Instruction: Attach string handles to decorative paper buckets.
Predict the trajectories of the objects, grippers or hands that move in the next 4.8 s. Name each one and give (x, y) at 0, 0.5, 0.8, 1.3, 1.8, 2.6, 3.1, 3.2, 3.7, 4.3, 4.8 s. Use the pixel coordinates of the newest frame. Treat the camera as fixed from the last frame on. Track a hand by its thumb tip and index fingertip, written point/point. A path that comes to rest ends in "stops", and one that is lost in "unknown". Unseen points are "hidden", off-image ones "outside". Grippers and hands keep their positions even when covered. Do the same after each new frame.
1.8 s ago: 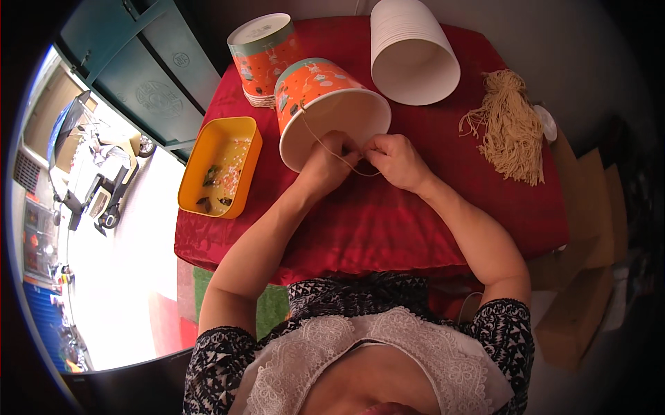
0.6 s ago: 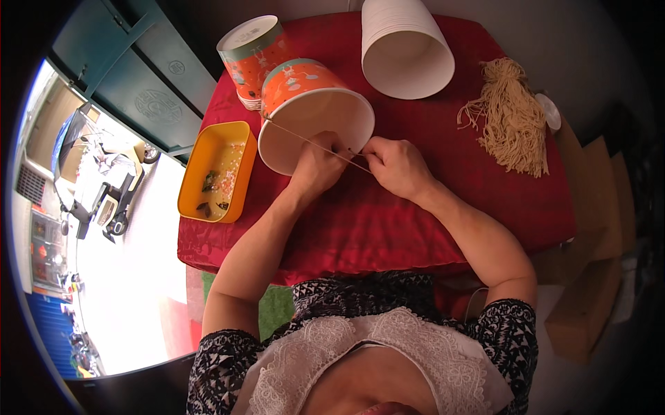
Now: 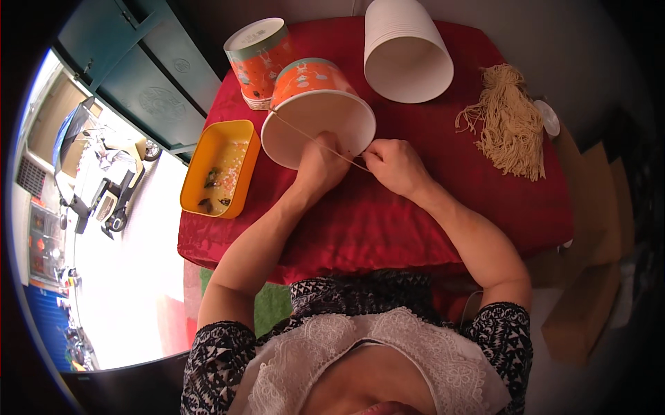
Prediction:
orange printed paper bucket: (317, 112) (329, 96) (295, 113) (275, 147) (255, 169) (279, 161) (326, 159) (359, 144) (368, 221) (277, 223) (148, 82)
beige string handle: (320, 144) (324, 129) (319, 205) (308, 247) (296, 246) (303, 226) (345, 265) (369, 267) (363, 328) (296, 332) (180, 133)
left hand: (348, 149)/(339, 155) (358, 192)/(344, 198) (305, 201)/(311, 211) (296, 225)/(288, 214) (279, 227)/(299, 231) (288, 218)/(302, 216) (315, 240)/(322, 232) (313, 258)/(311, 215) (304, 337)/(277, 191) (257, 308)/(196, 183) (146, 88)/(111, 90)
right hand: (366, 149)/(369, 158) (377, 121)/(379, 137) (375, 134)/(370, 144) (332, 187)/(336, 184) (333, 186)/(329, 184) (374, 187)/(374, 166) (407, 189)/(402, 186) (426, 190)/(420, 186) (419, 216)/(429, 207) (407, 212)/(404, 193) (433, 214)/(426, 205)

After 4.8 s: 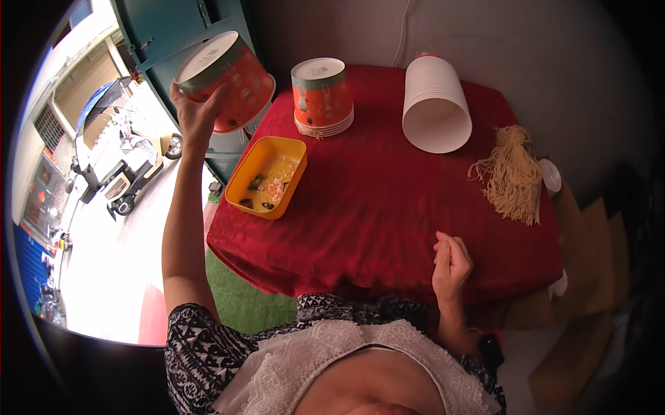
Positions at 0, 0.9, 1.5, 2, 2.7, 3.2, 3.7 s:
orange printed paper bucket: (229, 81) (313, 64) (321, 85) (322, 89) (321, 91) (322, 91) (322, 100)
left hand: (228, 86)/(188, 74) (314, 63)/(283, 44) (324, 89)/(295, 59) (322, 93)/(298, 65) (321, 96)/(298, 68) (325, 55)/(326, 43) (337, 67)/(336, 59)
right hand: (443, 242)/(438, 234) (433, 245)/(430, 240) (432, 246)/(430, 240) (432, 246)/(430, 240) (432, 247)/(430, 241) stops

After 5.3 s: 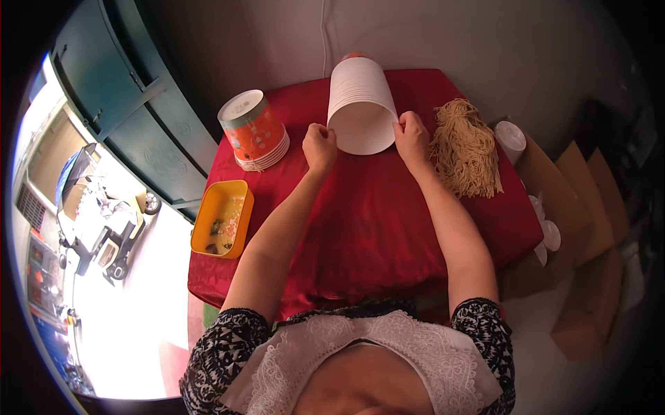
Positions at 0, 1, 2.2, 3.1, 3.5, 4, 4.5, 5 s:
orange printed paper bucket: (363, 124) (344, 132) (330, 158) (333, 157) (318, 160) (311, 159) (319, 160) (327, 159)
left hand: (331, 128)/(324, 131) (293, 153)/(308, 154) (298, 164)/(301, 155) (308, 167)/(307, 156) (287, 158)/(290, 160) (277, 155)/(284, 158) (285, 157)/(288, 161) (295, 161)/(287, 160)
right hand: (395, 123)/(402, 120) (387, 136)/(382, 146) (385, 142)/(375, 141) (363, 160)/(358, 165) (351, 179)/(351, 180) (351, 186)/(349, 185) (358, 178)/(352, 176) (345, 180)/(344, 173)

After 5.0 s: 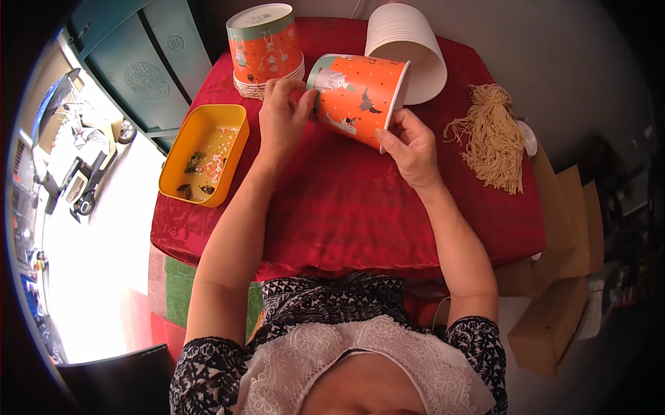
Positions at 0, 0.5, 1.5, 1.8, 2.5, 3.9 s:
left hand: (311, 93)/(301, 90) (357, 133)/(353, 125) (361, 134)/(354, 128) (360, 134)/(353, 128) (357, 134)/(351, 128) (325, 158)/(330, 153)
right hand: (377, 131)/(376, 122) (375, 132)/(375, 121) (366, 138)/(369, 132) (364, 139)/(367, 134) (364, 140)/(366, 133) (371, 132)/(377, 133)

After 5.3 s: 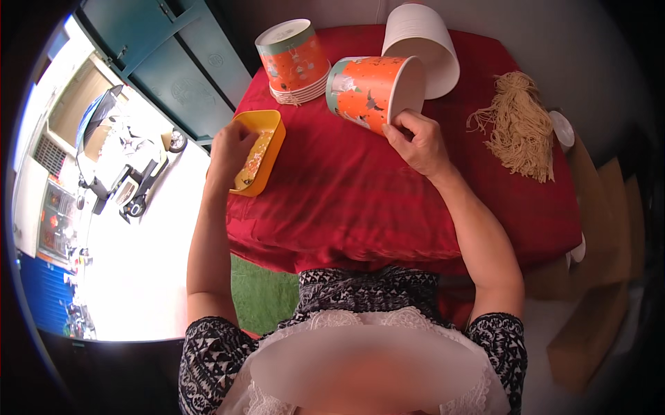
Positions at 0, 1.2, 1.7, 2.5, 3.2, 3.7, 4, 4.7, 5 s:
orange printed paper bucket: (376, 93) (363, 108) (374, 104) (376, 100) (380, 95) stops
left hand: (256, 135)/(248, 137) (347, 100)/(347, 75) (367, 123)/(359, 90) (363, 124)/(362, 103) (373, 131)/(368, 121) (374, 135)/(370, 124) stops
right hand: (385, 127)/(394, 127) (399, 119)/(391, 119) (390, 127)/(385, 116) (409, 112)/(397, 106) (385, 130)/(386, 122) (384, 132)/(387, 124) (383, 136)/(385, 129) (379, 140)/(383, 134) (379, 139)/(383, 135)

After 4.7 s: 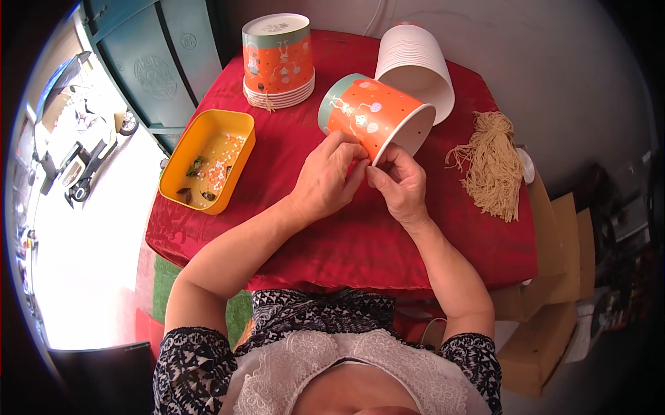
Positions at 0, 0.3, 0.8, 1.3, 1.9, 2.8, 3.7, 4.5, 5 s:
orange printed paper bucket: (376, 118) (376, 119) (376, 119) (376, 123) (339, 129) (344, 155) (342, 157) (356, 159) (356, 159)
beige string handle: hidden hidden hidden hidden hidden hidden (448, 159) (444, 214) (442, 219)
left hand: (363, 165)/(359, 155) (362, 165)/(360, 155) (360, 164)/(358, 155) (326, 130)/(324, 126) (197, 148)/(192, 151) (313, 187)/(311, 181) (333, 207)/(312, 200) (346, 226)/(367, 202) (357, 252)/(362, 243)
right hand: (368, 169)/(372, 164) (367, 169)/(371, 165) (365, 170)/(368, 165) (356, 172)/(364, 162) (346, 188)/(345, 184) (404, 165)/(416, 156) (449, 161)/(449, 164) (393, 236)/(391, 240) (374, 249)/(370, 250)

